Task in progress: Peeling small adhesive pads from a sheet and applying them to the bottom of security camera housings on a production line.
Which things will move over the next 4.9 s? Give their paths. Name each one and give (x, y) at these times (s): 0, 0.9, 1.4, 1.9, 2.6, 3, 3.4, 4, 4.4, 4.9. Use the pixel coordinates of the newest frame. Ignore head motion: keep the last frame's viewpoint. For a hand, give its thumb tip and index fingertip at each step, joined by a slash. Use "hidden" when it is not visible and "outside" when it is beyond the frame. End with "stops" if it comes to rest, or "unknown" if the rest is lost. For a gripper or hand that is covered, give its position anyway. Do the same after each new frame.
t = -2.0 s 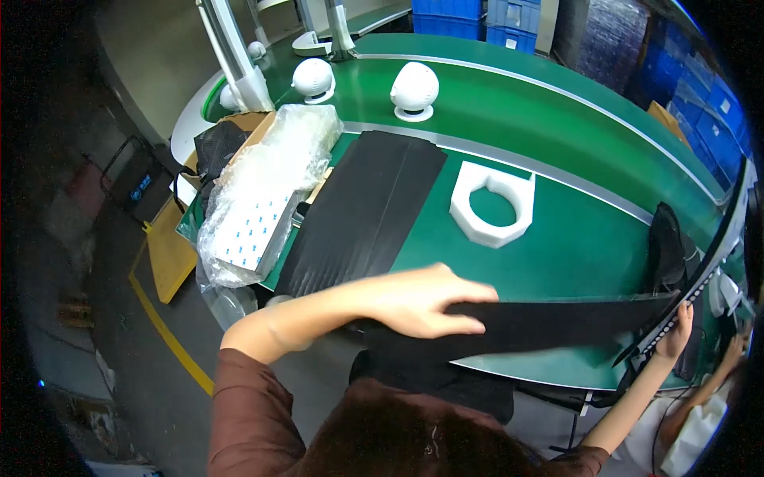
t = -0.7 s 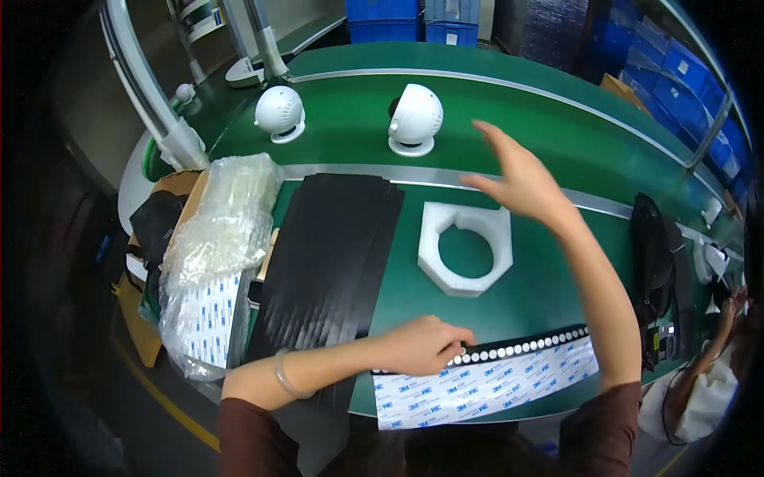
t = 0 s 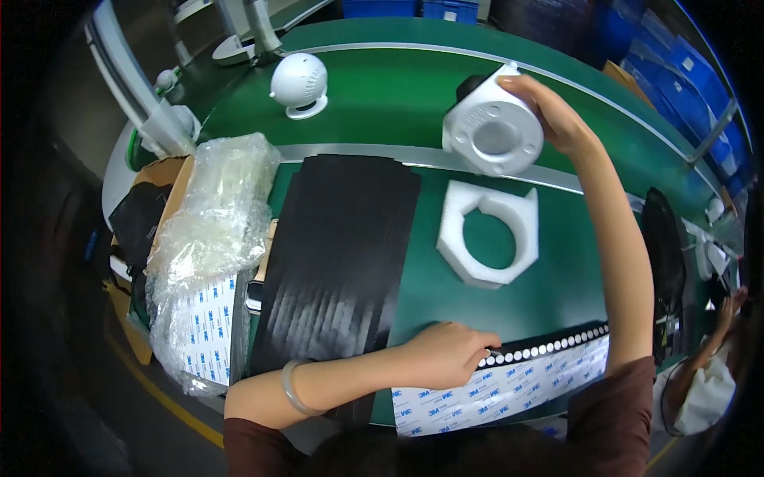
black adhesive pad sheet with white 3M backing: (501, 384) (506, 377) (506, 376) (503, 365) (504, 381) (505, 381) (511, 379) (499, 376) (498, 364) (492, 358)
white round camera housing with ring base: (492, 122) (499, 238) (512, 242) stops
left hand: (482, 353)/(491, 348) (475, 357)/(479, 344) (475, 352)/(483, 343) (476, 338)/(477, 331) (459, 338)/(457, 339) (451, 339)/(450, 339) (454, 338)/(452, 340) (484, 339)/(468, 314) (476, 308)/(476, 282) (484, 305)/(480, 290)
right hand: (491, 84)/(493, 90) (479, 186)/(474, 196) (576, 325)/(576, 306) (518, 332)/(518, 326) (492, 349)/(492, 342) (483, 338)/(491, 337) (486, 337)/(493, 335) (537, 350)/(541, 343) (532, 238)/(538, 228) (526, 235)/(530, 227)

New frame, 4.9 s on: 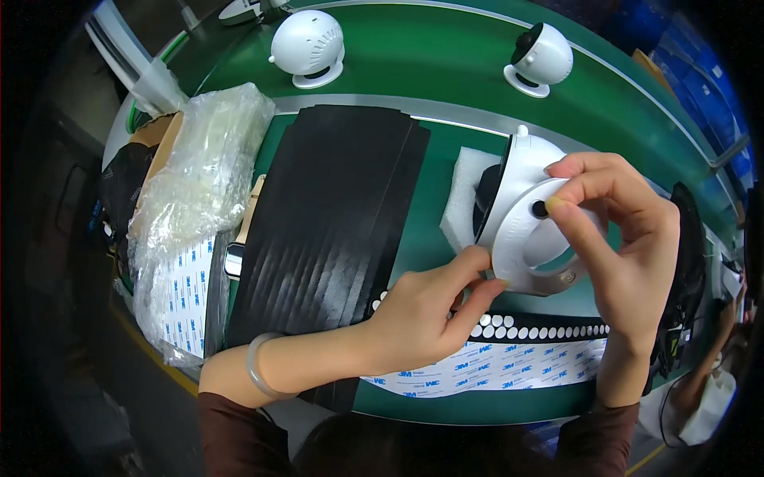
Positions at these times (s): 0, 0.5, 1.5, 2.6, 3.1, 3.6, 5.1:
black adhesive pad sheet with white 3M backing: (495, 355) (493, 356) (501, 365) (492, 372) (489, 382) (496, 380) (509, 360)
left hand: (494, 290)/(490, 271) (497, 292)/(489, 275) (491, 336)/(473, 312) (485, 337)/(485, 335) (489, 341)/(488, 336) (488, 348)/(487, 347) (480, 328)/(478, 260)
right hand: (555, 211)/(561, 200) (556, 211)/(563, 207) (614, 232)/(622, 206) (515, 343)/(521, 330) (517, 345)/(520, 334) (521, 346)/(526, 341) (600, 228)/(600, 224)

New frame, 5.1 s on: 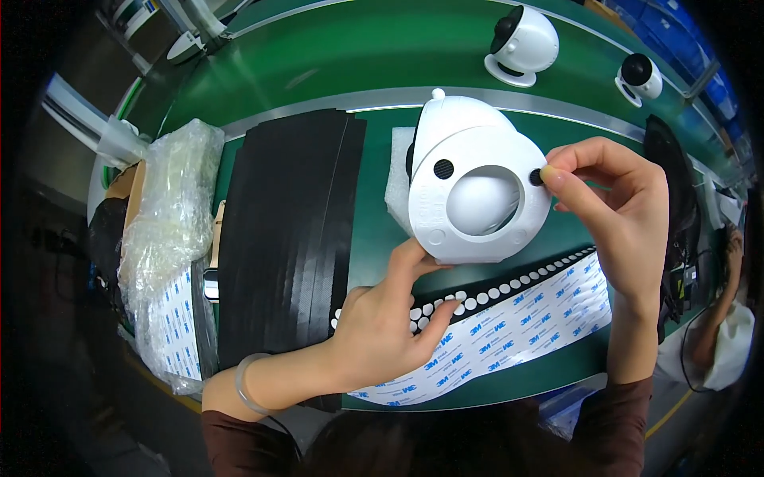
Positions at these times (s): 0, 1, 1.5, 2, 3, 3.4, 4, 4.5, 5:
black adhesive pad sheet with white 3M backing: (483, 336) (485, 336) (490, 330) (497, 326) (471, 352) (465, 359) (465, 364) stops
white round camera housing with ring base: (523, 44) (523, 44) (523, 44) (594, 67) (623, 159) stops
left hand: (448, 307)/(426, 238) (447, 304)/(425, 239) (447, 304)/(424, 238) (445, 311)/(415, 256) (462, 319)/(467, 302) (461, 314)/(464, 312) (455, 322)/(458, 318) (457, 320)/(459, 319) (456, 327)/(457, 320)
right hand: (547, 175)/(548, 171) (540, 178)/(550, 179) (546, 184)/(555, 141) (579, 55)/(620, 48) (502, 316)/(502, 304) (503, 313)/(500, 308) (498, 315)/(498, 308) stops

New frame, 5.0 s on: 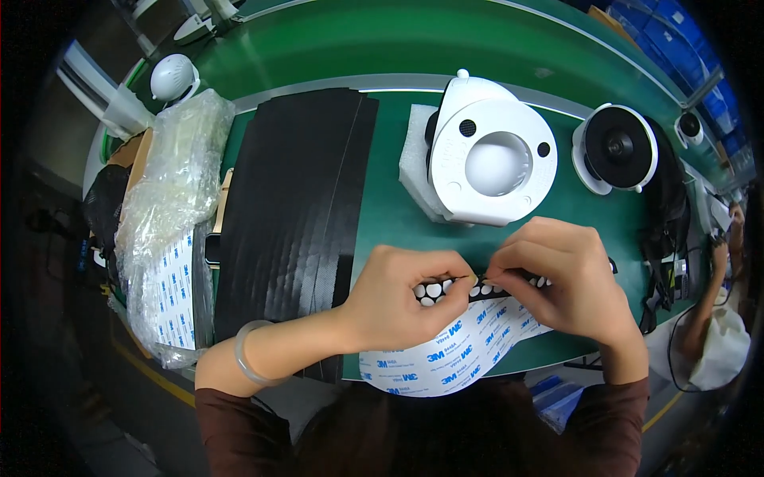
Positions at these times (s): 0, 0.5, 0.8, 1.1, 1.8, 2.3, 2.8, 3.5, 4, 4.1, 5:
black adhesive pad sheet with white 3M backing: (470, 330) (467, 306) (466, 304) (461, 303) (463, 303) (469, 306) (474, 308) (468, 316) (469, 312) (468, 313) (479, 289)
left hand: (462, 289)/(463, 283) (455, 273)/(429, 182) (461, 276)/(434, 180) stops
right hand: (501, 281)/(505, 271) (489, 196)/(491, 189) (478, 190)/(483, 185) (480, 190)/(486, 186) (483, 189)/(489, 188) (477, 191)/(487, 190) (534, 219)/(533, 207) (508, 279)/(502, 265) (501, 275)/(503, 263) (502, 274)/(505, 263) (560, 209)/(560, 201)

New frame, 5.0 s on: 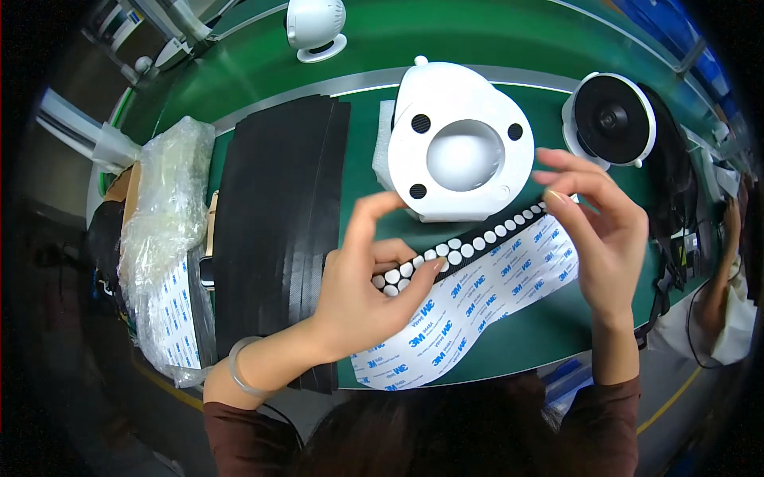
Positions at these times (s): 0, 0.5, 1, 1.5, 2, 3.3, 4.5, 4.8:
black adhesive pad sheet with white 3M backing: (466, 292) (462, 292) (457, 295) (460, 296) (474, 296) (485, 281) (472, 305) (469, 310)
white round camera housing with ring base: (460, 142) (462, 142) (463, 142) (466, 144) (460, 163) outside stops
white round camera housing with ring base: (609, 119) (609, 119) (609, 119) (609, 119) (609, 119) (619, 120) (453, 143) (451, 141)
left hand: (433, 259)/(401, 202) (432, 272)/(410, 203) (431, 270)/(410, 196) (431, 270)/(414, 195) (442, 276)/(424, 203) (436, 275)/(431, 247) (455, 298)/(468, 264) (451, 294)/(468, 260)
right hand: (548, 198)/(548, 188) (516, 199)/(520, 190) (517, 198)/(522, 190) (521, 185)/(541, 177) (483, 168)/(453, 145) (604, 132)/(672, 90) (451, 127)/(420, 77) (553, 107)/(539, 115)

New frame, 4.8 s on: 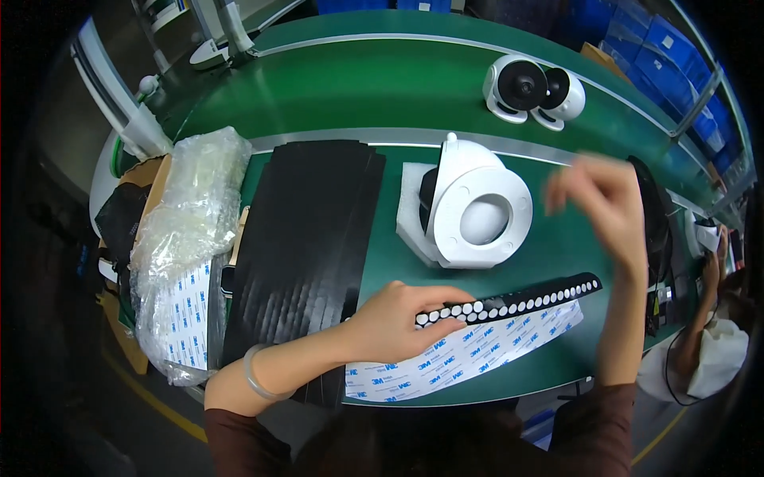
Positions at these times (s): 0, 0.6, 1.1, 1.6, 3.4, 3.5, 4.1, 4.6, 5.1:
black adhesive pad sheet with white 3M backing: (472, 341) (460, 342) (461, 349) (460, 348) (463, 342) (464, 342) (459, 351) stops
left hand: (458, 326)/(474, 300) (457, 305)/(455, 300) (457, 311)/(455, 310) (458, 317)/(456, 313) (446, 315)/(435, 248) (446, 315)/(435, 248) (460, 328)/(456, 321) (457, 324)/(458, 319) (457, 318)/(456, 317)
right hand: (555, 186)/(544, 190) (488, 304)/(484, 291) (485, 305)/(487, 302) (482, 310)/(486, 304) (511, 254)/(528, 247) (512, 252)/(534, 245) (493, 318)/(489, 298) (485, 315)/(490, 308) (484, 314)/(489, 305)

